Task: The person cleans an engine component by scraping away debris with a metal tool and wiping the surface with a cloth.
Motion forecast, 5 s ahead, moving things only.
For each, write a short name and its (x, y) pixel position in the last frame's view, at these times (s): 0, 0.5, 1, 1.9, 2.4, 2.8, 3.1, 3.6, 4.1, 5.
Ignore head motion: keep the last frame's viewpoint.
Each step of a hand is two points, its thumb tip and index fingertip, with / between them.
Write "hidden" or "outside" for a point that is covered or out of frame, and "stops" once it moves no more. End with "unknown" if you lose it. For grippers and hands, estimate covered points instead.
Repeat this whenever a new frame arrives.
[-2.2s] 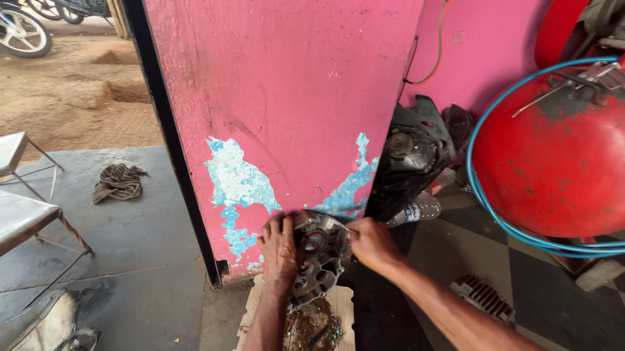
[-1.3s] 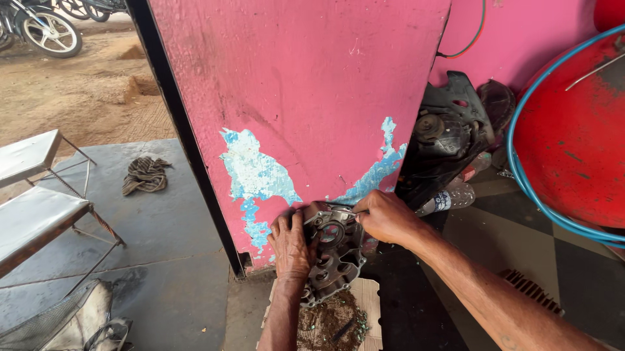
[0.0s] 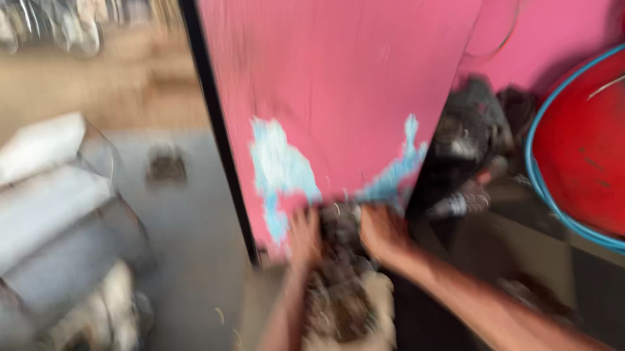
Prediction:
grey metal engine crankcase: (340, 244) (345, 245) (345, 245) (347, 243) (340, 249) (341, 273) (357, 286) (342, 279) (347, 279) (348, 274)
flat metal scraper: (365, 203) (370, 204) (369, 203) (366, 201) (374, 219) (375, 253) (397, 270) (382, 280) (394, 279) (373, 267)
left hand: (327, 235)/(314, 204) (334, 230)/(318, 201) (333, 232)/(319, 201) (334, 229)/(318, 201) (324, 254)/(311, 212) (332, 281)/(314, 256) (349, 291)/(332, 264) (339, 287)/(312, 260) (343, 274)/(319, 256) (353, 266)/(319, 259)
right hand: (354, 225)/(355, 222) (379, 213)/(375, 205) (380, 211)/(376, 204) (376, 210)/(368, 206) (382, 230)/(380, 217) (375, 265)/(373, 250) (399, 290)/(398, 265) (394, 301)/(386, 279) (402, 296)/(397, 276) (381, 276)/(381, 260)

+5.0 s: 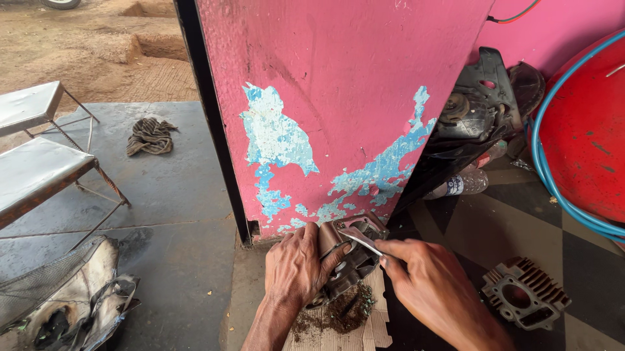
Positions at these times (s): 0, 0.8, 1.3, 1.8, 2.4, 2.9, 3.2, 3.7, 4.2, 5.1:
flat metal scraper: (372, 249) (366, 243) (365, 245) (369, 246) (369, 246) (375, 252) (365, 245) (354, 232) (380, 231) (389, 234)
left hand: (350, 248)/(312, 240) (345, 244)/(308, 239) (342, 243)/(306, 237) (342, 239)/(306, 236) (344, 239)/(309, 239) (343, 240)/(308, 240) (345, 244)/(308, 241) (339, 237)/(309, 237) (353, 245)/(319, 237) (343, 252)/(315, 239)
right hand: (381, 258)/(380, 241) (376, 256)/(376, 242) (374, 258)/(372, 242) (380, 263)/(379, 243) (383, 264)/(380, 242) (390, 267)/(383, 247) (382, 259)/(375, 243) (367, 245)/(361, 234) (391, 242)/(392, 229) (398, 261)/(389, 255)

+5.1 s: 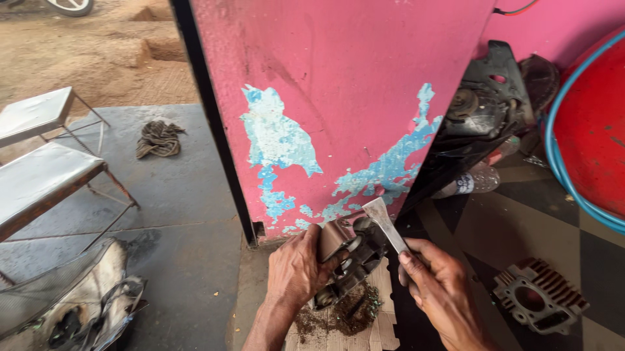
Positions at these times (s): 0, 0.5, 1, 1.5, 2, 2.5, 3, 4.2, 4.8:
flat metal scraper: (393, 235) (407, 220) (383, 178) (407, 169) (403, 163) (402, 165) (396, 167) (385, 180) (375, 175)
right hand: (402, 262)/(392, 256) (399, 232)/(390, 224) (374, 188)/(376, 172) (372, 193)/(375, 175) (365, 191)/(363, 186) (366, 193)/(368, 193) (361, 197)/(356, 191) (365, 195)/(368, 180) (365, 193)/(360, 177)

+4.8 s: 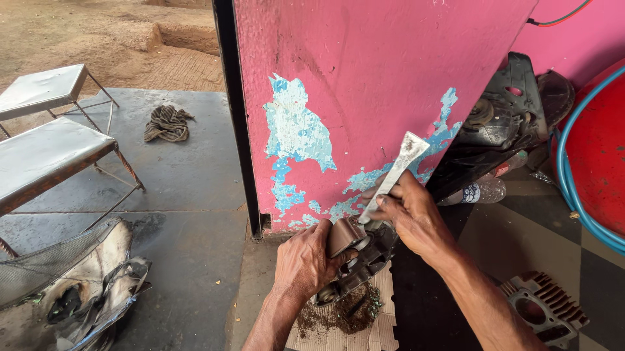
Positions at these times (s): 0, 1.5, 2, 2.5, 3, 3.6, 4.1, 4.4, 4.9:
flat metal scraper: (393, 178) (389, 179) (411, 174) (405, 178) (393, 183) (399, 173) (399, 175) (385, 184) (385, 182)
right hand: (382, 196)/(377, 179) (373, 174)/(374, 181) (372, 182)/(365, 193) (371, 180)/(363, 194) (369, 183)/(362, 198) (376, 184)/(364, 192) (371, 185)/(358, 195) (362, 186)/(352, 198) (363, 188)/(354, 201)

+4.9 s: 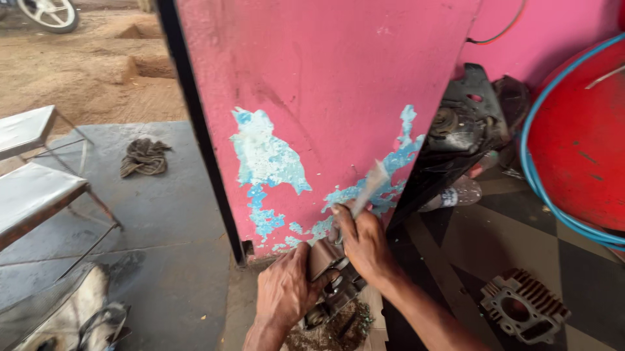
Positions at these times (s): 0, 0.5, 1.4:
flat metal scraper: (361, 200) (365, 193) (378, 188)
right hand: (340, 207)/(333, 221) (342, 206)/(334, 217) (356, 187)/(354, 200)

